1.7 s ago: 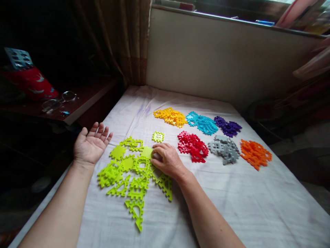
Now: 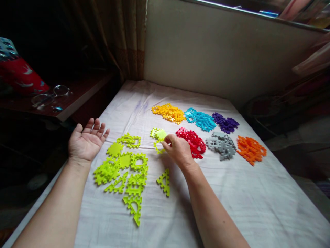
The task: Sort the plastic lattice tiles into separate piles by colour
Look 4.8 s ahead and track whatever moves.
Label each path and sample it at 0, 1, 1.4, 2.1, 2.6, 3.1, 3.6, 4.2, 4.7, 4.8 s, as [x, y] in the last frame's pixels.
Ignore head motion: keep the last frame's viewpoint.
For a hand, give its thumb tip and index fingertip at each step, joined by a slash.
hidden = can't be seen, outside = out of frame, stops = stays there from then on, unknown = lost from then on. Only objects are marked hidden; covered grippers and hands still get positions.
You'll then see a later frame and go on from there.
green arch tile: [160, 147] [156, 141] [156, 141] [156, 141] [156, 141] [156, 141] hidden hidden hidden hidden
green triangle tile: [164, 182] [163, 181] [164, 135] hidden hidden hidden hidden hidden hidden hidden
green triangle tile: [134, 207] [134, 207] [134, 207] [134, 207] [133, 206] [141, 165] [148, 132] [143, 131] stops
green window tile: [136, 184] [136, 184] [136, 184] [136, 184] [134, 188] [133, 183] [131, 177] stops
right hand: [163, 143]/[164, 145] [173, 176]/[160, 174] [163, 139]/[165, 136] [150, 150]/[150, 145] [133, 225]/[129, 184] [130, 173]/[122, 168] [149, 128]/[148, 127] [127, 139]/[127, 134] [146, 153]/[144, 152] [145, 161]/[144, 157]

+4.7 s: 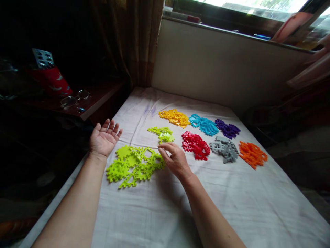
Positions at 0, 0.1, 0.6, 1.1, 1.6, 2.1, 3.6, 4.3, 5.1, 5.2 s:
right hand: [157, 151]/[154, 150] [156, 158]/[155, 155] [152, 158]/[151, 157] [152, 135]/[152, 132] [159, 165]/[157, 152] [155, 168]/[155, 156] [152, 155]/[155, 154] [156, 153]/[155, 154] [166, 152]/[165, 153] [165, 163]/[165, 162]

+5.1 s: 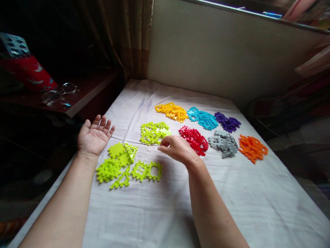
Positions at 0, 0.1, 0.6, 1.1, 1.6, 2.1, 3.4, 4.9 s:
green arch tile: [154, 171] [154, 171] [158, 142] [160, 133] hidden hidden hidden hidden
green triangle tile: [131, 152] [131, 152] [131, 152] [131, 152] [130, 151] [143, 128] hidden hidden
solid green square tile: [125, 159] [125, 159] [125, 159] [125, 159] [125, 159] [125, 159] [146, 127] hidden
solid green square tile: [116, 149] [116, 149] [116, 149] [116, 149] [116, 149] [116, 149] [116, 149] [139, 126]
right hand: [161, 149]/[160, 150] [160, 161]/[160, 160] [161, 142]/[161, 143] [162, 126]/[164, 127] [129, 157]/[134, 151] [146, 130]/[148, 129] [143, 132]/[152, 126] [139, 133]/[141, 129]

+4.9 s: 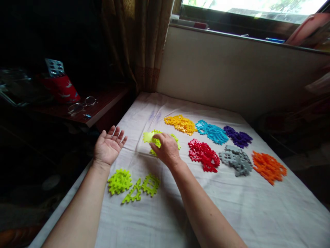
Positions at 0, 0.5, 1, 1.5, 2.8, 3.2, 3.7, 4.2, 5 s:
green window tile: [151, 185] [151, 185] [151, 186] [160, 158] hidden hidden hidden hidden hidden
green triangle tile: [133, 194] [133, 194] [133, 194] [133, 194] [173, 150] hidden hidden hidden hidden
left hand: [105, 131]/[113, 128] [105, 130]/[113, 128] [106, 130]/[114, 128] [113, 153]/[116, 149] [107, 142]/[116, 140] stops
right hand: [150, 144]/[151, 140] [160, 141]/[160, 141] [152, 189]/[153, 173] [158, 167]/[160, 158] [165, 155]/[176, 148] [166, 159]/[171, 151] [139, 185]/[138, 169] [167, 147]/[172, 142] [139, 186]/[141, 173]

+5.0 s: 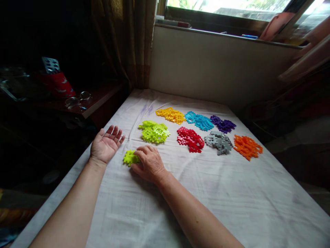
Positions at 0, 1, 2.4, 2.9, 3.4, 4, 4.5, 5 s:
pile of orange tiles: [248, 147] [248, 147] [248, 147] [248, 147] [242, 146] [214, 135] [188, 139] [188, 139]
pile of grey tiles: [219, 143] [219, 143] [219, 143] [219, 143] [219, 143] [206, 144] [165, 153] [165, 153]
pile of red tiles: [191, 139] [191, 139] [191, 139] [191, 139] [191, 139] [188, 138] [178, 149] [178, 149]
pile of purple tiles: [223, 124] [223, 124] [223, 124] [223, 124] [223, 124] [223, 124] [223, 124] [211, 121]
left hand: [104, 129]/[111, 127] [104, 128]/[111, 127] [104, 130]/[111, 127] [103, 130]/[111, 127] [106, 129]/[114, 126] [161, 125]/[158, 124] [147, 126]/[146, 124] [147, 125]/[145, 124]
right hand: [132, 165]/[133, 155] [149, 139]/[150, 137] [162, 135]/[163, 133] [209, 141]/[208, 139] [251, 140]/[253, 140] [212, 134]/[211, 130] [212, 119]/[211, 117] [214, 116]/[212, 116]

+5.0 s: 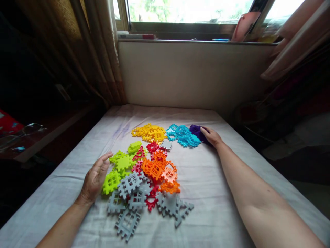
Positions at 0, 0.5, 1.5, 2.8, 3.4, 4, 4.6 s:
pile of green tiles: [121, 169] [120, 168] [123, 171] [111, 187] [100, 200] stops
pile of orange tiles: [161, 172] [161, 172] [161, 172] [128, 162] [137, 158] [124, 168] [124, 168]
pile of grey tiles: [131, 198] [131, 198] [131, 198] [127, 217] [132, 220] stops
pile of purple tiles: [199, 133] [154, 149] [145, 155] [147, 141] [151, 141] [151, 145] [150, 154]
pile of light blue tiles: [183, 136] [169, 152] [155, 151] [136, 141] [140, 138] [150, 156] [144, 156]
pile of yellow tiles: [150, 133] [150, 133] [125, 137] [127, 135] [127, 135] [134, 131] [127, 147]
left hand: [108, 161]/[112, 156] [105, 162]/[111, 155] [119, 166]/[115, 153] [118, 186]/[117, 153] [130, 155]/[124, 144] [133, 131]/[129, 129] [123, 142]/[127, 142]
right hand: [200, 129]/[199, 128] [167, 134]/[164, 132] [127, 141]/[129, 139] [133, 154]/[139, 136] [143, 155]/[151, 143] [161, 136]/[167, 134] [137, 143]/[141, 133]

